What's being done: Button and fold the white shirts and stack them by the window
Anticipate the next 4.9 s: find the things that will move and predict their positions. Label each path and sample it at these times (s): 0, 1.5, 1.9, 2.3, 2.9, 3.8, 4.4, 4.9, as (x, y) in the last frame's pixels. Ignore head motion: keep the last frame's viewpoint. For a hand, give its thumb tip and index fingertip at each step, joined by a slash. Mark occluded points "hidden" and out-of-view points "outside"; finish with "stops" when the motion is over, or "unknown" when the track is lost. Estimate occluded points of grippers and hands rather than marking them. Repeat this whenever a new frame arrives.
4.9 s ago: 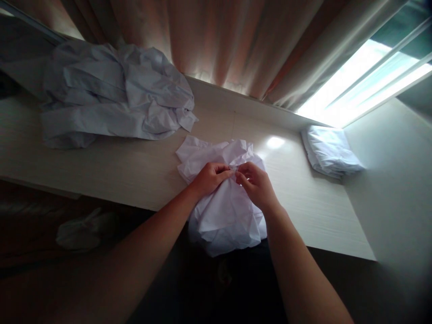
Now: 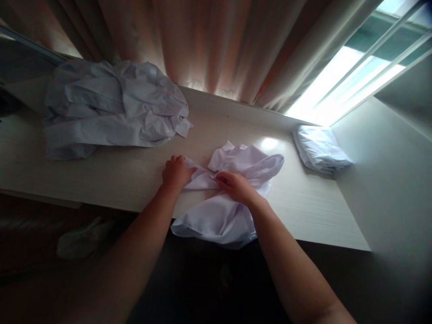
left hand: (195, 167)/(187, 159) (207, 164)/(208, 162) (212, 161)/(217, 168) (217, 167)/(217, 165) (218, 169)/(215, 168) (215, 166)/(215, 168) (215, 167)/(215, 170) (214, 169)/(215, 172)
right hand: (218, 181)/(214, 179) (216, 172)/(217, 170) (218, 171)/(215, 170) (219, 171)/(217, 170) (218, 170)/(219, 171) (218, 170)/(218, 171) (217, 172)/(218, 174) (217, 173)/(217, 175)

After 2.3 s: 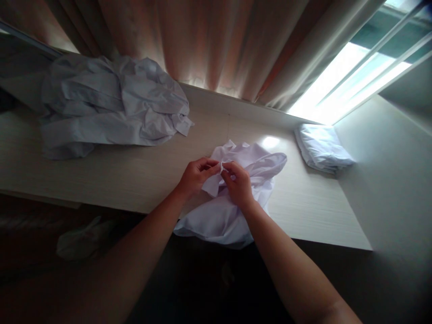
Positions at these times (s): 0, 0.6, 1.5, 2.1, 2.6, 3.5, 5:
left hand: (220, 167)/(220, 165) (220, 169)/(217, 168) (217, 166)/(217, 168) (217, 167)/(217, 170) (217, 168)/(217, 172) (217, 169)/(217, 174) (217, 171)/(217, 178)

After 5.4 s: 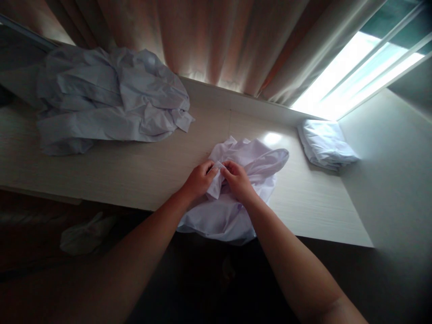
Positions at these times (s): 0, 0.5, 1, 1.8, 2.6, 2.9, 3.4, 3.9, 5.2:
left hand: (218, 168)/(218, 175) (220, 168)/(217, 176) (219, 168)/(216, 176) (219, 168)/(217, 175) (219, 168)/(216, 177) (217, 166)/(216, 174) (218, 168)/(216, 175) (215, 166)/(214, 175) (211, 163)/(218, 163)

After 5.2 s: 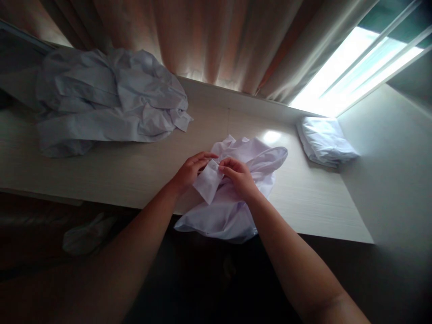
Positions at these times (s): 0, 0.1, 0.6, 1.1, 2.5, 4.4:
white long-sleeved shirt: (231, 192) (231, 192) (231, 191) (232, 192) hidden (201, 178)
left hand: (210, 162)/(216, 162) (214, 169)/(220, 167) (217, 172)/(217, 170) (215, 165)/(213, 166) unknown
right hand: (219, 168)/(220, 169) (221, 169)/(222, 170) (222, 171)/(223, 171) (221, 172)/(224, 173) (243, 158)/(245, 155) (233, 246)/(237, 243)

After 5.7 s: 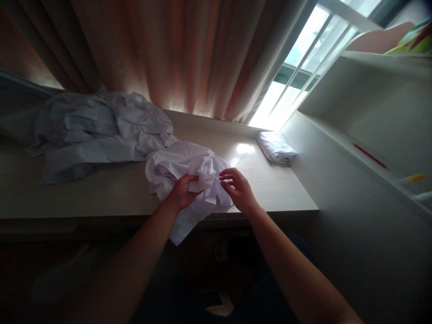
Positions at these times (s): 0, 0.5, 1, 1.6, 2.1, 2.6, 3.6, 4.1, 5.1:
white long-sleeved shirt: (189, 180) (190, 178) (194, 172) stops
left hand: (201, 177)/(202, 173) (206, 171)/(202, 170) (212, 169)/(209, 167) (213, 170)/(211, 170) (207, 168)/(205, 172) (211, 173)/(213, 171) (211, 172)/(211, 171) (212, 173)/(212, 172) (212, 175)/(213, 175)
right hand: (221, 183)/(221, 176) (213, 178)/(216, 179) (215, 168)/(212, 165) (214, 173)/(213, 171) (213, 172)/(214, 171) (215, 171)/(214, 170) (215, 172)/(215, 170) (215, 173)/(213, 167) (215, 173)/(213, 173)

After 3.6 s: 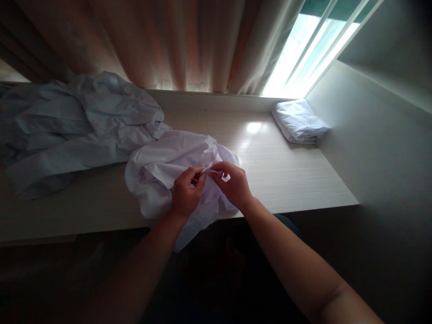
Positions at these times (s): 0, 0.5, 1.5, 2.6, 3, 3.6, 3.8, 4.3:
left hand: (206, 175)/(207, 171) (207, 175)/(208, 174) (208, 177)/(210, 176) (208, 180)/(209, 182) (204, 176)/(209, 180) (207, 176)/(204, 178) stops

